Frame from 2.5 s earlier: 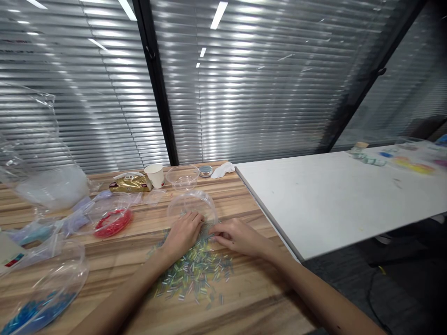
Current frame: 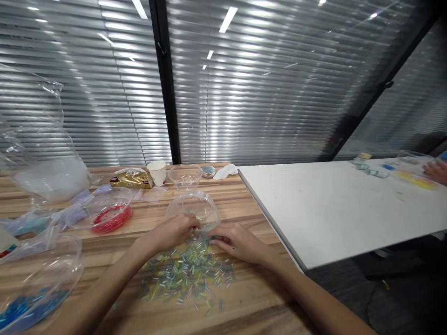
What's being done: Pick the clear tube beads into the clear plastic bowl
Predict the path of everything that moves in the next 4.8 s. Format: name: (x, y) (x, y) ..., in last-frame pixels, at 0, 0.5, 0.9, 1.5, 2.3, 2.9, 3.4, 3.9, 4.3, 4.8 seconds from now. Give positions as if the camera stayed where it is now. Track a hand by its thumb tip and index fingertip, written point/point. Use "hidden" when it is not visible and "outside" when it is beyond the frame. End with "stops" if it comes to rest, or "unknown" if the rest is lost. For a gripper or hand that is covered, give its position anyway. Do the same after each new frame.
clear plastic bowl: (193, 212) (192, 212) (190, 217) (189, 225) stops
left hand: (191, 233)/(201, 235) (190, 233)/(197, 236) (194, 235)/(196, 241) (193, 245)/(196, 250) (200, 242)/(200, 248) (195, 246)/(203, 246) (195, 250)/(200, 252) (194, 246)/(195, 246) (194, 244)/(195, 242) (192, 244)/(196, 238)
right hand: (214, 244)/(207, 241) (214, 244)/(206, 242) (214, 245)/(205, 244) (214, 246)/(206, 247) (213, 246)/(209, 249) (211, 248)/(206, 250) (210, 249)/(206, 252) stops

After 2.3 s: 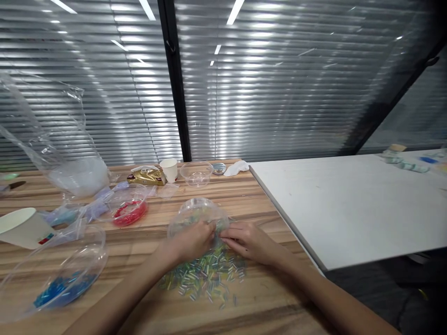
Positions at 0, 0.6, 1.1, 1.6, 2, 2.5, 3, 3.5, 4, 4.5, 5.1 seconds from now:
left hand: (212, 236)/(212, 241) (207, 240)/(215, 240) (207, 243)/(212, 246) (206, 240)/(207, 240) (206, 237)/(207, 236) (204, 238)/(208, 232) (200, 238)/(209, 230) (200, 237)/(210, 231) (202, 235)/(210, 232) (207, 233)/(212, 230) (205, 234)/(212, 229)

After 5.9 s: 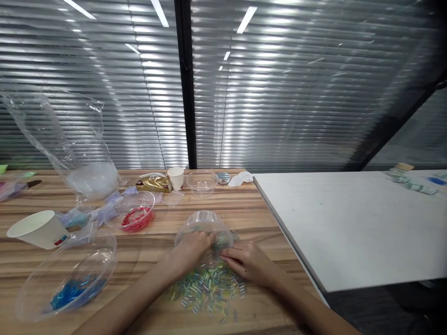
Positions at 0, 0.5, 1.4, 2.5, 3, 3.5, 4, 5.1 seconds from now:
left hand: (201, 244)/(211, 244) (205, 255)/(210, 257) (200, 251)/(200, 253) (200, 244)/(207, 225) (203, 250)/(210, 227) (205, 253)/(212, 230) stops

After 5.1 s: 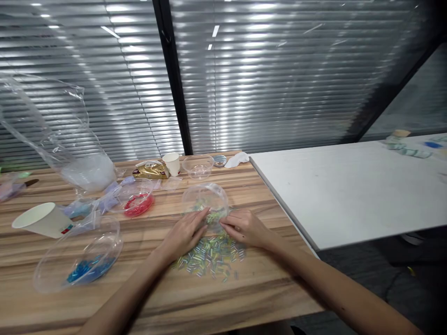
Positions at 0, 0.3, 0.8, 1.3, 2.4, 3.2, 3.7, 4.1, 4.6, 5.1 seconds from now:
clear plastic bowl: (205, 206) (205, 205) (205, 206) (204, 205) (210, 202) (217, 196) (210, 201) (212, 200) (210, 203) (209, 205)
left hand: (205, 228)/(210, 209) (206, 227)/(212, 208) (205, 228)/(210, 208) (203, 226)/(210, 211) (193, 226)/(196, 224) (199, 242)/(202, 244) (197, 237)/(200, 242) (198, 235)/(198, 239) (196, 229)/(197, 233) (188, 227)/(190, 232)
right hand: (225, 224)/(221, 227) (224, 226)/(221, 229) (224, 225)/(221, 228) (225, 224)/(222, 227) (229, 219)/(224, 221) (231, 216)/(227, 219) (225, 221)/(222, 222) (225, 220)/(223, 221) (225, 223)/(223, 224) (222, 224)/(219, 226)

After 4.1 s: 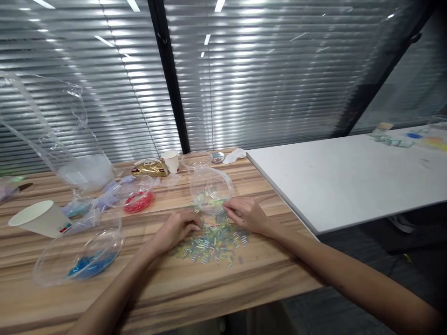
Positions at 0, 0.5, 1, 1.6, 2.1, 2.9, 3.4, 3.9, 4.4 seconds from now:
clear plastic bowl: (212, 191) (211, 193) (210, 195) (205, 200) (208, 191) (202, 200) (209, 192) (212, 189) (212, 188)
left hand: (200, 226)/(201, 230) (199, 220)/(199, 224) (190, 218)/(193, 223) (193, 218)/(194, 219) (207, 194)/(210, 193) (199, 206)/(203, 201) (201, 221)/(204, 224) (199, 225)/(200, 227) (203, 212)/(204, 214)
right hand: (227, 209)/(224, 211) (226, 211)/(225, 213) (224, 213)/(221, 215) (220, 216)/(219, 219) (225, 208)/(222, 211) (224, 216)/(221, 220) (230, 206)/(226, 208) stops

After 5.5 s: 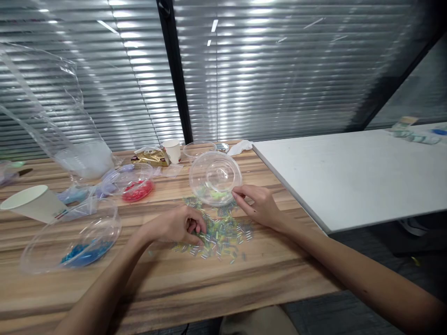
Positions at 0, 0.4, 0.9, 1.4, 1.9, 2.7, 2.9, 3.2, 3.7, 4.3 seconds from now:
clear plastic bowl: (215, 179) (215, 179) (214, 180) (213, 181) (214, 181) (214, 180) (212, 182) (211, 185) (208, 189) (205, 192)
left hand: (203, 246)/(205, 238) (202, 241)/(205, 238) (203, 237)/(206, 237) (202, 233)/(207, 235) (205, 227)/(206, 230) (210, 200)/(209, 202) (205, 194)/(205, 196) (206, 195)/(204, 198) (201, 192)/(199, 194) (203, 199)/(206, 200)
right hand: (236, 195)/(231, 197) (237, 195)/(232, 197) (237, 195)/(231, 197) (235, 196)/(231, 198) (235, 196)/(230, 197) (235, 196)/(230, 197) (232, 199)/(227, 201) (231, 199)/(226, 201) (228, 206)/(223, 208) (227, 207)/(224, 211)

